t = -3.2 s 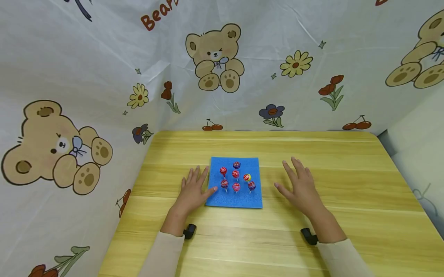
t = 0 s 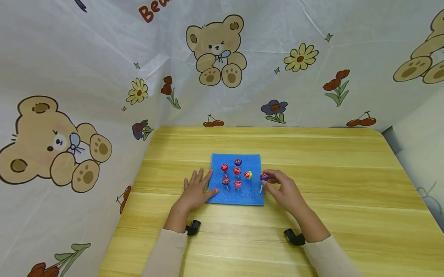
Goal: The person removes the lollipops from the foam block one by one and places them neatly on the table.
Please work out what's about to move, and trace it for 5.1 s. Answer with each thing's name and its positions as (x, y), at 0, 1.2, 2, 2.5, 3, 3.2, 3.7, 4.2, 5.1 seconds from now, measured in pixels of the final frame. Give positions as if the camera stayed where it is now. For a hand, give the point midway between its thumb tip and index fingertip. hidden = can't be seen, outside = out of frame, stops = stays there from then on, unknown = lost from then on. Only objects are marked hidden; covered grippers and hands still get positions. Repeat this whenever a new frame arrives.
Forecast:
right hand: (266, 178) (270, 181) (270, 182) (271, 179) (274, 170) (274, 169) (268, 172) (255, 176) (251, 177)

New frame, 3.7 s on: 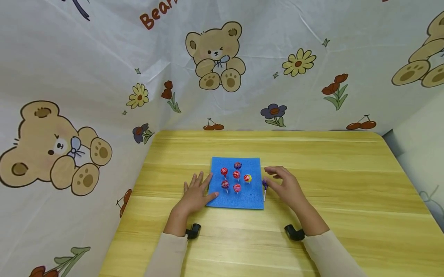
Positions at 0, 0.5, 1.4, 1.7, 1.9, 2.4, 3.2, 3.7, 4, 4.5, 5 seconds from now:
yellow lollipop: (248, 178) (248, 178) (247, 178) (248, 176) (249, 176) (254, 175) (271, 175) (274, 179) (275, 180) stops
right hand: (268, 175) (254, 179) (250, 181) (251, 179) (252, 178) (256, 177) (274, 176) (277, 180) (278, 181) (277, 184) (278, 185)

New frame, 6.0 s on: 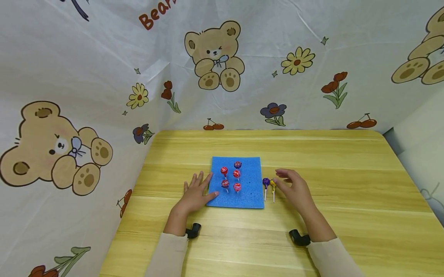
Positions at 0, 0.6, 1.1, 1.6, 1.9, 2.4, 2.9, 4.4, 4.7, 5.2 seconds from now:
pink lollipop: (237, 187) (237, 187) (237, 187) (238, 187) (238, 187) (238, 185) (240, 183) (279, 176) (282, 177) (282, 180)
right hand: (278, 176) (264, 181) (249, 187) (239, 189) (238, 189) (239, 187) (241, 185) (280, 176) (284, 177) (285, 180)

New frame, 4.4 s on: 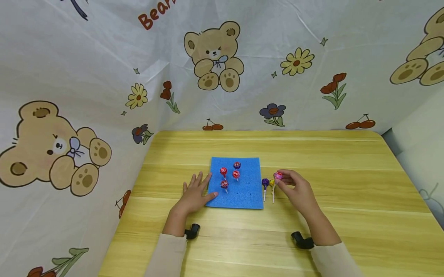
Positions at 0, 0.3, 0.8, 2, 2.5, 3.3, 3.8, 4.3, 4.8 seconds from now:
right hand: (279, 177) (283, 177) (284, 181) (283, 185) (284, 185) (290, 177) (287, 175) (270, 179) (248, 185)

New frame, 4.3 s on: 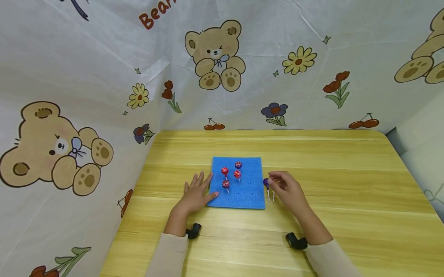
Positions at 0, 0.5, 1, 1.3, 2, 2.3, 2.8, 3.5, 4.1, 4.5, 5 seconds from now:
dark purple and red lollipop: (225, 184) (225, 184) (225, 184) (225, 184) (225, 184) (225, 183) (228, 180) (245, 175) (268, 172) (283, 171) (291, 175)
right hand: (272, 179) (250, 185) (235, 185) (230, 186) (227, 186) (227, 184) (230, 181) (246, 177) (271, 173) (286, 172) (295, 174)

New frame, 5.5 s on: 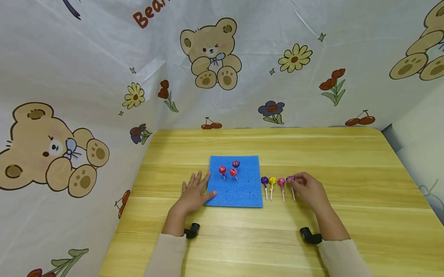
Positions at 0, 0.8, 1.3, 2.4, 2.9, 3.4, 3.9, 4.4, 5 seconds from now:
right hand: (294, 179) (294, 183) (294, 182) (295, 172) (285, 172) (264, 174) (247, 173) (237, 174) (236, 174)

